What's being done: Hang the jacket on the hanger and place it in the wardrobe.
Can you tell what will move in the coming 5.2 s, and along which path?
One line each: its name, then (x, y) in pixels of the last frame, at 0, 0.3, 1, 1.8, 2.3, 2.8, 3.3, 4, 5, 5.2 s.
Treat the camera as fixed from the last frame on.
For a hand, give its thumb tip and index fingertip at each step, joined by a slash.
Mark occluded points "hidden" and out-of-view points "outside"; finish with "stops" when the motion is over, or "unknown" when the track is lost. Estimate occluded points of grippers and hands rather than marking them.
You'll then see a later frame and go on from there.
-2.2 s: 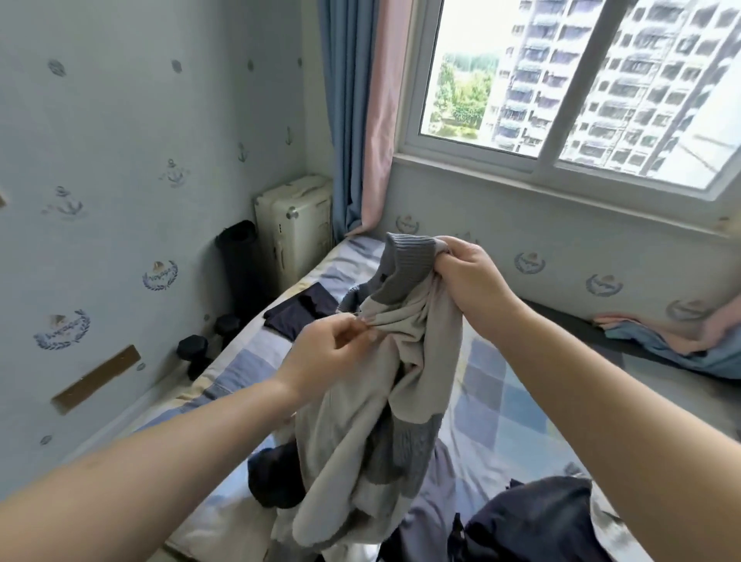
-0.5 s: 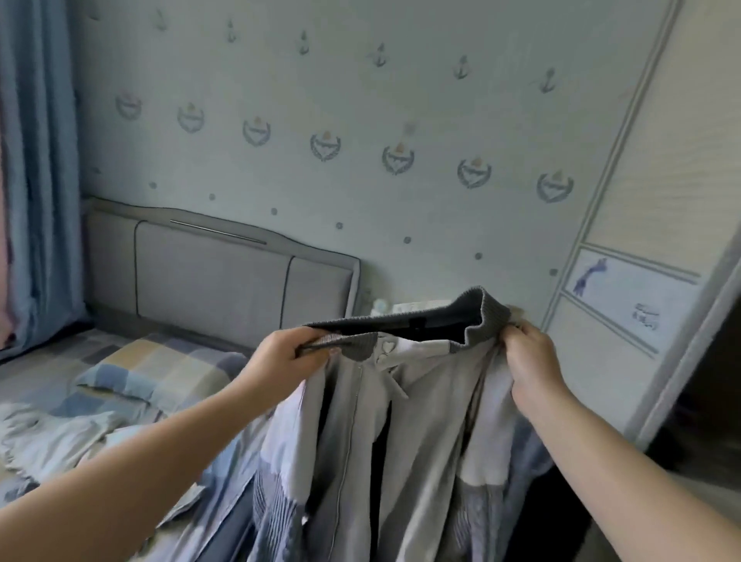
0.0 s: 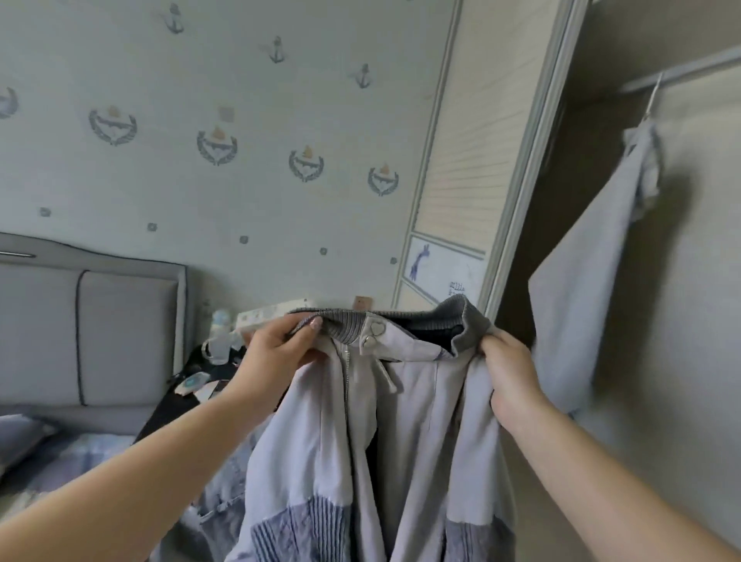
gray zip jacket: (382, 440) (446, 381) (534, 328) (636, 269) (639, 251) (633, 240) (631, 255) (580, 299) (462, 306) (467, 308)
white wire hanger: hidden hidden outside outside outside outside outside (684, 204) (541, 239) (542, 244)
left hand: (317, 322)/(333, 326) (397, 280)/(415, 284) (526, 234)/(542, 243) (633, 190)/(653, 196) (642, 182)/(657, 192) (629, 181)/(645, 192) (624, 196)/(643, 204) (578, 218)/(594, 227) (471, 230)/(480, 241) (477, 230)/(489, 240)
right hand: (480, 342)/(460, 331) (541, 332)/(536, 328) (623, 305)/(608, 291) outside outside outside (740, 146)/(730, 155) (670, 236)/(664, 225) (636, 258)/(601, 253) (646, 261)/(607, 257)

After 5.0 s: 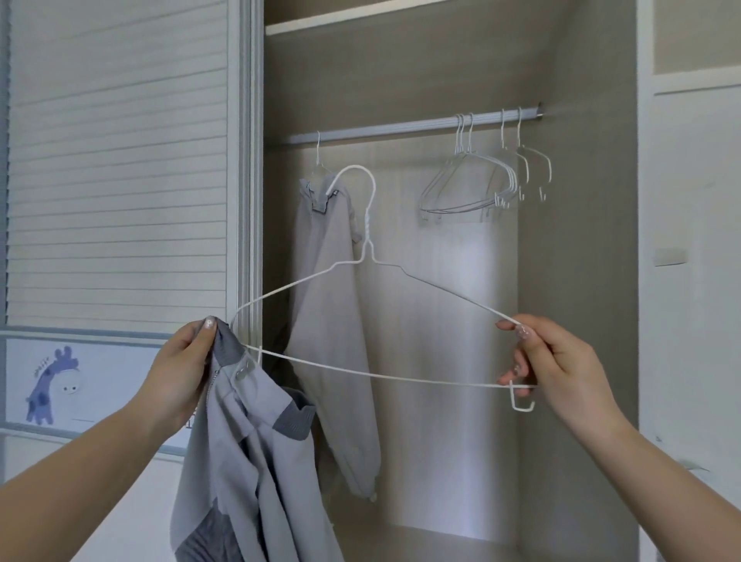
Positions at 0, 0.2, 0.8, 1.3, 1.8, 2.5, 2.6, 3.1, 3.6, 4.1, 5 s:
gray zip jacket: (249, 463) (268, 464) (304, 475) (314, 493) (292, 529) (341, 530) (342, 531) (342, 560) (345, 559) (378, 558) (365, 557)
white wire hanger: (370, 315) (368, 322) (364, 380) (379, 380) (340, 358) (298, 380) (299, 380) (296, 404) (294, 407) (374, 406) (385, 401)
left hand: (213, 319)/(233, 333) (230, 318)/(253, 329) (308, 354)/(320, 356) (318, 358)/(332, 347) (287, 329)/(296, 353) (249, 386)/(263, 404) (250, 389)/(262, 409) (263, 416)/(265, 438) (265, 415)/(275, 430) (352, 408)/(363, 416) (308, 396)/(284, 416)
right hand: (522, 323)/(498, 327) (522, 323)/(498, 329) (488, 352)/(467, 357) (378, 446)/(362, 412) outside/(367, 545) (459, 444)/(463, 439) (462, 440)/(459, 424) (477, 461)/(461, 419) (480, 459)/(477, 444) (419, 423)/(408, 416) (430, 460)/(430, 466)

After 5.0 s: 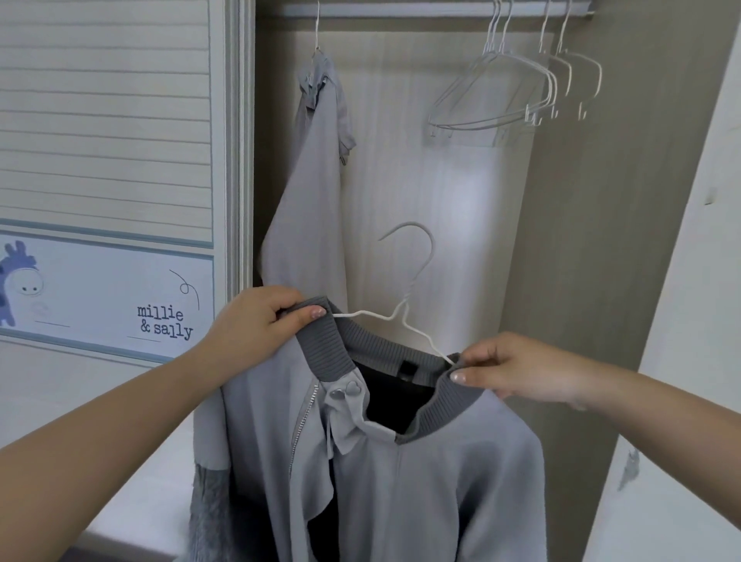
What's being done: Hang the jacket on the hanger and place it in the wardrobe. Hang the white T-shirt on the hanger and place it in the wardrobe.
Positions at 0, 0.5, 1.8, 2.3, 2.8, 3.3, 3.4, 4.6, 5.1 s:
gray zip jacket: (376, 463) (382, 449) (409, 217) (388, 152) (359, 135) (345, 145) (341, 152) hidden hidden
white wire hanger: (399, 319) (392, 293) (421, 95) (397, 49) (361, 34) (353, 39) (355, 31) hidden hidden
left hand: (317, 307)/(288, 327) (313, 304)/(297, 317) (425, 132)/(419, 125) (397, 98)/(399, 96) (360, 74)/(368, 85) (350, 92)/(362, 85) (345, 94)/(354, 85) unknown
right hand: (447, 378)/(443, 384) (448, 332)/(472, 347) (412, 117)/(403, 128) (384, 63)/(383, 73) (348, 42)/(346, 56) (347, 45)/(344, 62) (341, 39)/(342, 36) unknown

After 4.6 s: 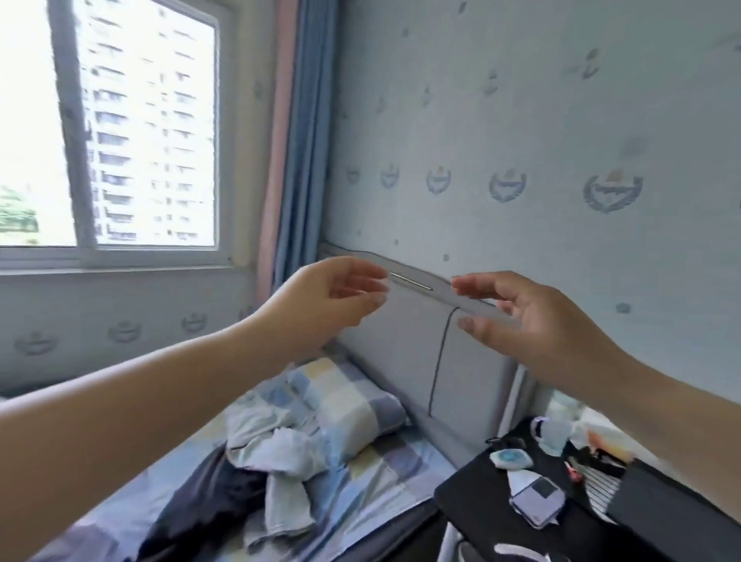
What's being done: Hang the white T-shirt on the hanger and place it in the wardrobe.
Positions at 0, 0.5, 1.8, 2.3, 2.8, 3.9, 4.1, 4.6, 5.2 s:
white T-shirt: hidden outside outside outside outside outside outside (10, 365) (50, 451)
left hand: (384, 300)/(390, 278) (80, 328)/(85, 312) outside outside outside outside outside outside (50, 374)/(69, 364)
right hand: (455, 318)/(445, 283) (154, 350)/(144, 323) outside outside outside outside outside (39, 264)/(42, 265) (125, 307)/(132, 311)

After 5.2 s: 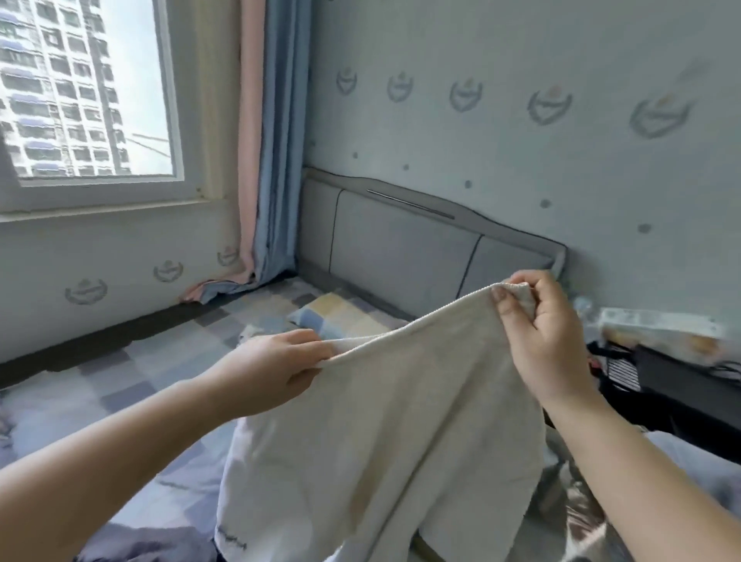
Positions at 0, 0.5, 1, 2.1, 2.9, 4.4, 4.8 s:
white T-shirt: (388, 446) outside outside hidden hidden outside outside
left hand: (322, 366)/(348, 352) (637, 393)/(612, 406) outside unknown
right hand: (490, 288)/(500, 291) outside unknown

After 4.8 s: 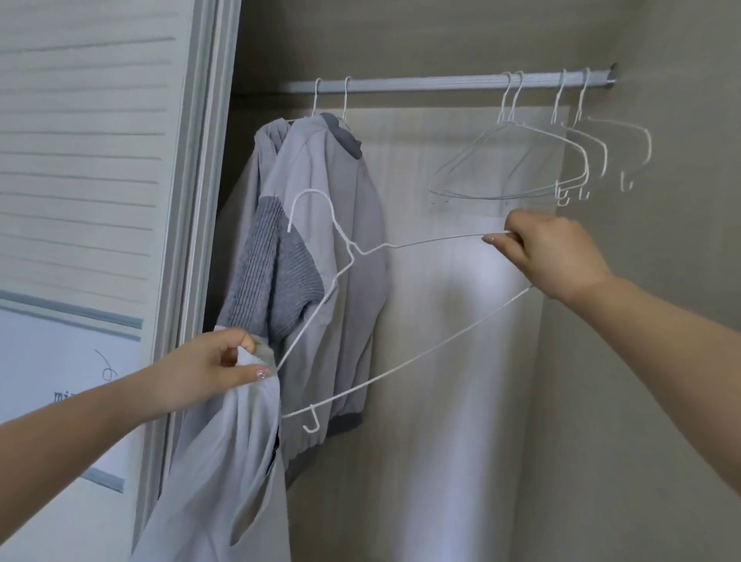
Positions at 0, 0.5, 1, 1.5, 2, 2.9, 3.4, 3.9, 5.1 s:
white T-shirt: (232, 481) (215, 504) (195, 527) outside outside outside outside outside (379, 247)
white wire hanger: (376, 307) (303, 343) (270, 378) (240, 383) (199, 420) (295, 405) (332, 392) (445, 385) (400, 128)
left hand: (266, 373)/(248, 370) (255, 356)/(232, 365) (248, 323)/(226, 340) (206, 326)/(208, 352) (208, 394)/(170, 428) (229, 409)/(202, 425) (282, 385)/(243, 420) (404, 403)/(396, 388) (383, 191)/(382, 153)
right hand: (488, 236)/(524, 247) (426, 266)/(460, 279) (360, 361)/(343, 341) outside/(295, 548) (376, 450)/(398, 446) (389, 471)/(412, 457) (431, 444)/(435, 456) (531, 436)/(518, 442) (373, 132)/(374, 142)

